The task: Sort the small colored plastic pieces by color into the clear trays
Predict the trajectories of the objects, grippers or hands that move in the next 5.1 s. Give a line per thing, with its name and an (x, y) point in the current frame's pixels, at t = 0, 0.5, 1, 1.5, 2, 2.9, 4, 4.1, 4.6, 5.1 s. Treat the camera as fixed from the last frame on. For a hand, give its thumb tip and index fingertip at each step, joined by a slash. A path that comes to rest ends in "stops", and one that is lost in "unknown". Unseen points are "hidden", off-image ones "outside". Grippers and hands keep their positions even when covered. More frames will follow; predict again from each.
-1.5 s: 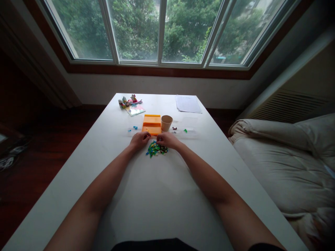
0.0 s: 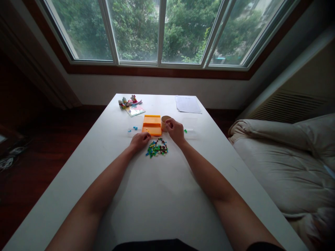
small pale plastic piece: (165, 123) (172, 118) hidden hidden hidden hidden hidden hidden hidden hidden
small dark brown plastic piece: hidden hidden hidden (159, 138) (172, 130) hidden hidden hidden hidden hidden
small dark brown plastic piece: hidden hidden hidden hidden hidden hidden (165, 138) (166, 138) (176, 129) hidden
right hand: (166, 124)/(166, 124) (173, 119)/(172, 118) (167, 135)/(166, 135) (161, 139)/(160, 139) (173, 130)/(173, 130) (165, 141)/(166, 141) (168, 138)/(167, 137) (168, 138)/(167, 138) (177, 129)/(177, 128) (169, 135)/(167, 134)

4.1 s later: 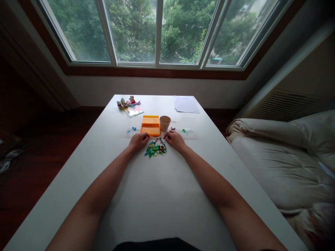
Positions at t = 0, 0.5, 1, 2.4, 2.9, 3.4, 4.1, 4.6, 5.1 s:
small dark brown plastic piece: (164, 138) (174, 129) hidden hidden hidden hidden hidden hidden hidden
right hand: (166, 138)/(165, 138) (175, 129)/(175, 128) (167, 135)/(165, 134) (175, 128)/(175, 128) (175, 128)/(174, 127) (172, 132)/(169, 131) stops

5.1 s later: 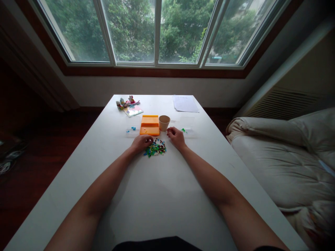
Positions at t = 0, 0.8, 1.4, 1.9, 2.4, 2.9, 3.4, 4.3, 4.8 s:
small blue plastic piece: (152, 142) (132, 128) hidden hidden hidden hidden hidden hidden hidden
left hand: (152, 142)/(153, 142) (132, 128)/(132, 128) (145, 136)/(146, 136) (149, 141)/(149, 141) (150, 142)/(150, 142) (151, 142)/(151, 141) stops
right hand: (170, 132)/(167, 131) (170, 133)/(167, 131) (169, 133)/(167, 132) (163, 140)/(163, 140) (160, 141)/(162, 141) (162, 140)/(161, 141) (163, 139)/(163, 140) (160, 141)/(160, 141) (165, 135)/(164, 135)

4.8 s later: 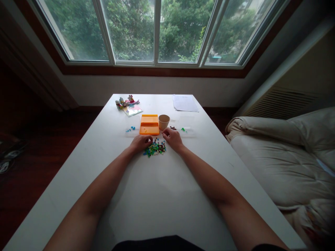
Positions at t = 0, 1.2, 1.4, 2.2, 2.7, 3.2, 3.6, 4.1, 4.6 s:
small dark brown plastic piece: (162, 134) (173, 127) hidden hidden hidden hidden hidden hidden hidden
small blue plastic piece: hidden (141, 130) (134, 128) hidden hidden hidden hidden hidden hidden
small green plastic piece: hidden hidden hidden hidden hidden hidden (155, 145) (178, 126) (183, 127)
left hand: (151, 143)/(151, 142) (141, 130)/(141, 130) (133, 127)/(133, 127) (141, 131)/(142, 131) (145, 135)/(146, 135) (145, 135)/(146, 135) (146, 135)/(146, 135) (151, 143)/(152, 142) (155, 145)/(155, 144)
right hand: (164, 134)/(163, 134) (176, 128)/(173, 126) (173, 129)/(170, 128) (165, 136)/(163, 136) (157, 149)/(157, 148) (157, 148)/(156, 148) (156, 146)/(156, 146) (179, 126)/(178, 126) (186, 125)/(184, 124)

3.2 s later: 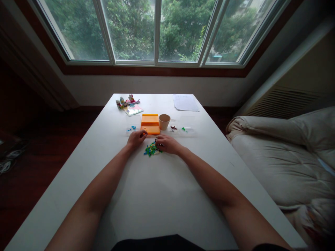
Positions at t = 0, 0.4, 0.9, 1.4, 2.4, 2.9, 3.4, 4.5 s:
small green plastic piece: hidden (156, 144) (179, 125) (184, 126) hidden hidden hidden hidden
left hand: (146, 135)/(147, 135) (147, 135)/(147, 135) (152, 143)/(153, 142) (156, 145)/(156, 143) (155, 141)/(156, 141) (147, 132)/(147, 132) (142, 130)/(143, 129) (148, 146)/(148, 146)
right hand: (158, 147)/(157, 147) (157, 145)/(157, 146) (180, 126)/(179, 126) (187, 124)/(185, 124) (182, 126)/(180, 126) (179, 127)/(177, 127) (177, 127)/(175, 127) (171, 132)/(170, 132)

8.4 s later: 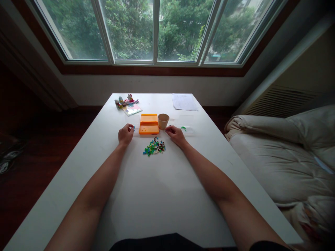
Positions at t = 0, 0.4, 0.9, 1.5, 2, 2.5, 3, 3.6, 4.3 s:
small dark brown plastic piece: hidden hidden hidden hidden hidden (158, 137) (172, 125) hidden hidden
left hand: (133, 129)/(133, 128) (137, 131)/(138, 130) (147, 137)/(149, 137) (150, 140)/(152, 139) (150, 140)/(151, 139) (150, 140)/(152, 139) (151, 139)/(153, 137) (149, 138)/(152, 137) (143, 129)/(144, 128)
right hand: (167, 132)/(166, 130) (165, 134)/(163, 134) (162, 138)/(160, 137) (160, 137)/(156, 135) (158, 137)/(155, 136) (159, 137)/(158, 137) (173, 125)/(172, 124) (167, 131)/(165, 130) (165, 136)/(164, 136)

